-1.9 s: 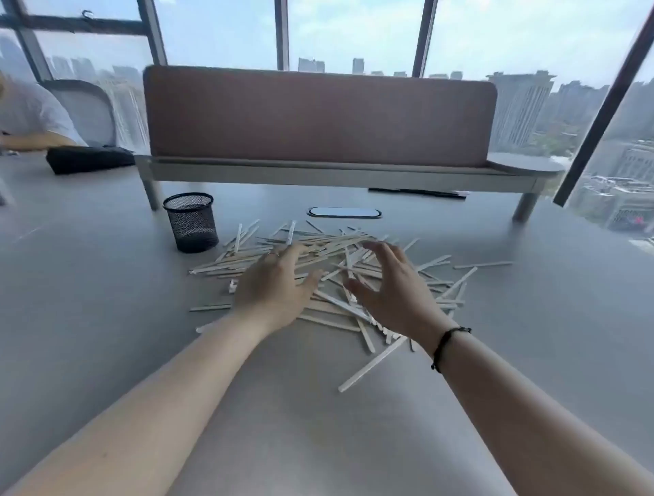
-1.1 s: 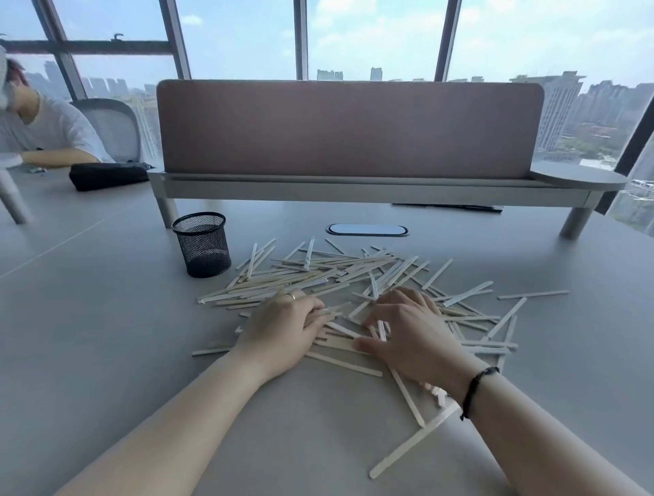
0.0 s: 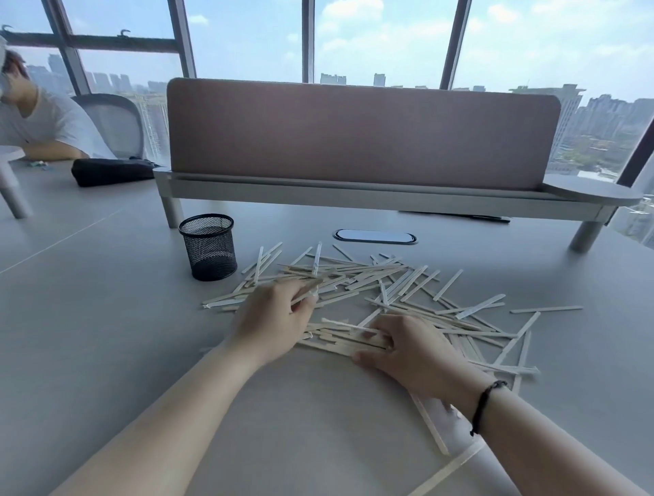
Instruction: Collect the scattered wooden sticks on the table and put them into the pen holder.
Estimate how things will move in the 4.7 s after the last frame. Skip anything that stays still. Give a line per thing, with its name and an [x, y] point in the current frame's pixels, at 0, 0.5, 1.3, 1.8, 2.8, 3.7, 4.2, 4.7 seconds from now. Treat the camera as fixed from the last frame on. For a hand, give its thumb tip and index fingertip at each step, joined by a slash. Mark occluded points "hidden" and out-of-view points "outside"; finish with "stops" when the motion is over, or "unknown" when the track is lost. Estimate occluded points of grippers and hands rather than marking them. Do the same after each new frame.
black mesh pen holder: [209, 248] [209, 248] [209, 248] [209, 248] [209, 248] [206, 249] [218, 284] [220, 283]
bunch of wooden sticks: [296, 297] [293, 300] [280, 300] [249, 270] [169, 195] [211, 255] [216, 276] hidden
bunch of wooden sticks: [386, 335] [371, 328] [384, 295] [400, 268] [343, 320] [309, 310] [295, 248] [208, 247]
left hand: [312, 292]/[298, 308] [308, 297]/[308, 300] [306, 306]/[287, 313] [279, 240]/[251, 276] [191, 165]/[174, 204] [227, 219]/[217, 208] [239, 243]/[231, 222] [146, 182]/[185, 197]
right hand: [351, 355]/[368, 341] [341, 361]/[363, 354] [365, 282]/[376, 309] [373, 231]/[385, 271] [316, 276]/[353, 308] [274, 269]/[326, 303] [273, 197]/[306, 235] [187, 178]/[190, 207]

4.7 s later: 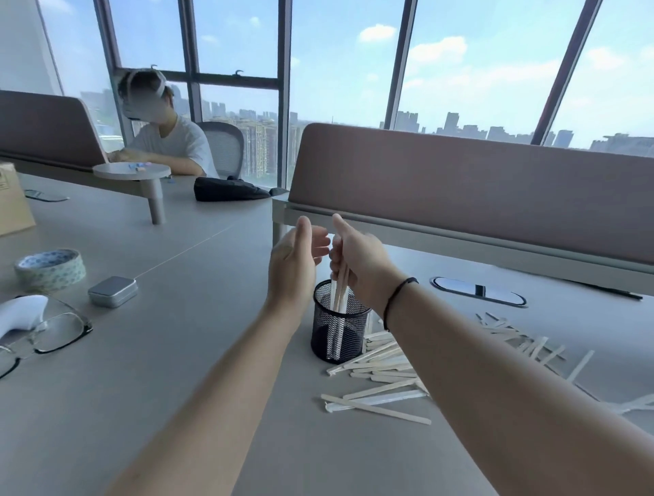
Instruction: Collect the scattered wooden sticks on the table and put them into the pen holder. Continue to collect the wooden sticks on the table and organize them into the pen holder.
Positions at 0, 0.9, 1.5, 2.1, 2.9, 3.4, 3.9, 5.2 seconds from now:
bunch of wooden sticks: hidden hidden [434, 360] [430, 357] [446, 338] [456, 290] [458, 342] [448, 360]
bunch of wooden sticks: hidden hidden hidden [518, 364] [530, 354] [544, 347] [554, 336] [549, 330]
left hand: [300, 220]/[327, 235] [478, 390]/[426, 329] [473, 381]/[434, 348] [469, 370]/[423, 359] [480, 344]/[440, 347] [472, 279]/[450, 324] [496, 322]/[465, 364] [495, 341]/[440, 379]
right hand: [331, 219]/[332, 247] [555, 383]/[564, 349] [462, 351]/[460, 329] [467, 348]/[507, 357] [481, 336]/[531, 361] [489, 319]/[545, 357] [537, 275]/[531, 317] [525, 276]/[537, 325]

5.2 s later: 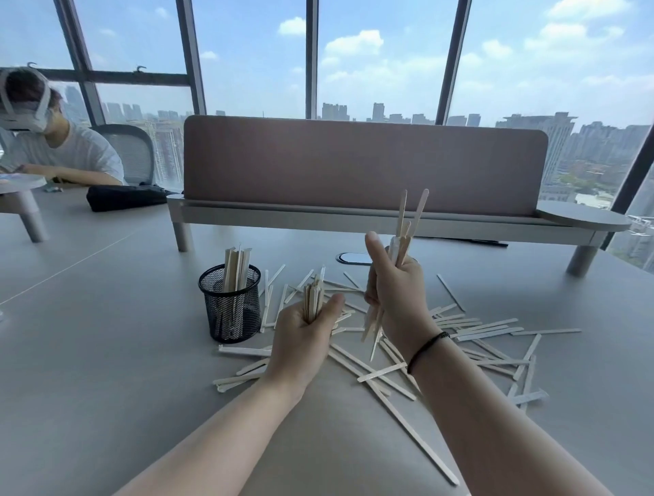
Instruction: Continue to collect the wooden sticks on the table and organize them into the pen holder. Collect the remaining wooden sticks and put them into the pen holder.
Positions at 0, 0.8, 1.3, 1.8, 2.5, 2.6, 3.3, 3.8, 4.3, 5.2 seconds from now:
bunch of wooden sticks: [313, 317] [276, 287] [222, 269] hidden hidden hidden hidden hidden hidden hidden
bunch of wooden sticks: [391, 276] [379, 314] [330, 280] [243, 237] hidden hidden hidden hidden hidden hidden
left hand: [346, 293]/[311, 337] [302, 240]/[284, 294] [232, 212]/[228, 229] [186, 214]/[198, 227] [233, 221]/[242, 239] [281, 246]/[285, 259] [334, 337]/[317, 317] [336, 331]/[316, 315] [355, 343]/[338, 314] [373, 369]/[351, 327]
right hand: [369, 234]/[384, 274] [355, 272]/[381, 303] [312, 230]/[340, 257] [234, 183]/[239, 209] [276, 205]/[265, 218] [308, 230]/[299, 237] [257, 291]/[264, 291] [311, 296]/[314, 302] [419, 289]/[439, 286] [392, 381]/[386, 313]

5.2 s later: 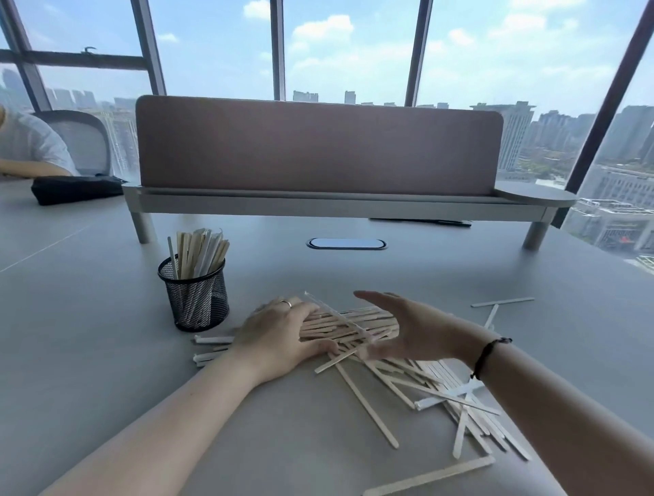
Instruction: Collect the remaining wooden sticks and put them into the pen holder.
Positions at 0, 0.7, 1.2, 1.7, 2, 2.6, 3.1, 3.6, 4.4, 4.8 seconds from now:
bunch of wooden sticks: [296, 327] [298, 327] [295, 324] [291, 299] [286, 253] [272, 286] [283, 297] [288, 304] [281, 326] [188, 239]
bunch of wooden sticks: hidden [385, 325] [386, 321] [385, 305] [394, 291] [351, 273] [342, 316] [353, 303] [360, 231] [290, 243]
left hand: [341, 345]/[321, 308] [333, 334]/[293, 333] [334, 327]/[282, 322] [328, 301]/[284, 310] [320, 238]/[276, 270] [295, 250]/[277, 293] [309, 270]/[296, 317] [315, 277]/[293, 319] [316, 281]/[284, 320] [186, 177]/[185, 239]
right hand: [358, 354]/[353, 292] [345, 336]/[372, 328] [361, 320]/[376, 316] [361, 307]/[396, 315] [372, 291]/[412, 308] [325, 251]/[351, 294] [315, 283]/[335, 315] [322, 264]/[331, 281] [351, 181]/[354, 222] [263, 185]/[297, 230]

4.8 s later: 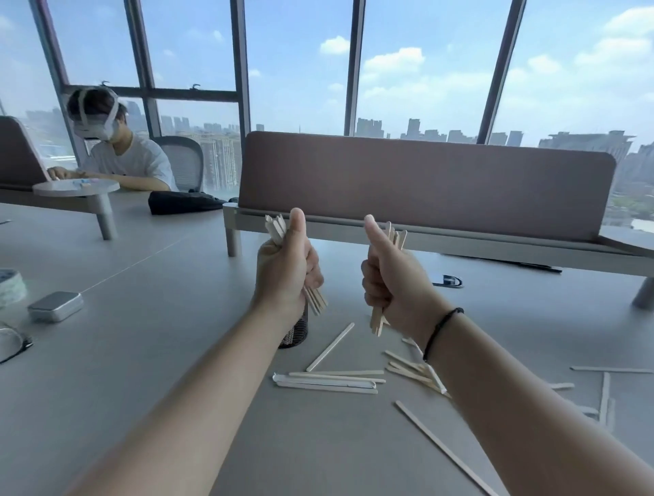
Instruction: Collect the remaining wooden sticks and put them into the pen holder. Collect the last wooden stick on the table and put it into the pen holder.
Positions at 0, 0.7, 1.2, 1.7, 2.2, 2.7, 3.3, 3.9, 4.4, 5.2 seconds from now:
bunch of wooden sticks: [295, 265] [267, 270] hidden hidden hidden hidden hidden hidden hidden hidden
bunch of wooden sticks: [385, 278] [298, 263] [285, 276] hidden hidden hidden hidden hidden hidden hidden
left hand: [300, 210]/[293, 265] [259, 197]/[280, 241] [274, 237]/[281, 262] [280, 240]/[287, 250] [396, 361]/[363, 317] [352, 376]/[364, 343] [360, 354]/[369, 357] [375, 355]/[386, 349] [418, 371]/[399, 340] [430, 399]/[412, 359]
right hand: [365, 221]/[393, 266] [311, 206]/[307, 230] [294, 246]/[273, 242] [277, 270]/[281, 224] [406, 327]/[417, 314] [396, 353]/[401, 352] [463, 390]/[454, 339] [484, 428]/[469, 351] outside/[402, 383] [436, 421]/[426, 347]

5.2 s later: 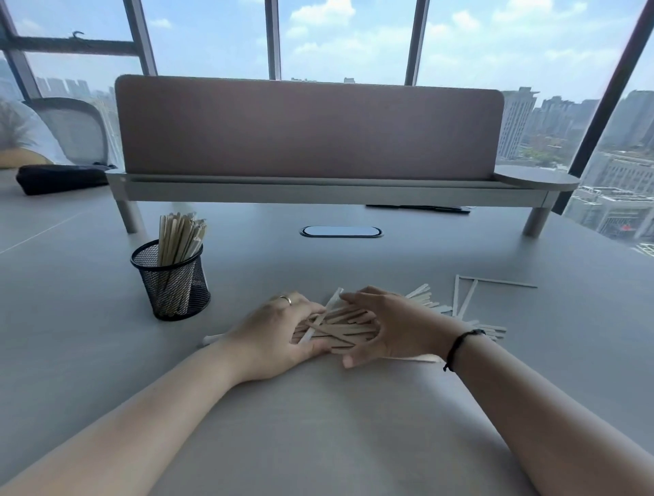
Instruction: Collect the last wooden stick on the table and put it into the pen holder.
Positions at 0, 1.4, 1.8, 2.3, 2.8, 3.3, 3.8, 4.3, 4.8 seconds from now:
bunch of wooden sticks: [281, 335] [272, 335] [269, 331] [263, 328] [283, 332] [304, 333] [304, 322] [298, 230] [259, 208]
bunch of wooden sticks: [368, 327] [380, 321] [386, 310] [381, 312] [426, 293] [428, 293] [422, 286] [401, 232] [344, 227]
left hand: [335, 345]/[325, 310] [330, 333]/[324, 317] [325, 325]/[318, 314] [305, 320]/[300, 316] [347, 341]/[317, 325] [352, 342]/[325, 337] [354, 324]/[317, 330] [308, 216]/[299, 250] [286, 173]/[270, 216]
right hand: [341, 364]/[339, 296] [329, 338]/[364, 324] [335, 328]/[371, 310] [321, 318]/[347, 315] [392, 292]/[432, 299] [390, 287]/[427, 300] [383, 277]/[420, 295] [364, 207]/[403, 244] [322, 195]/[343, 233]

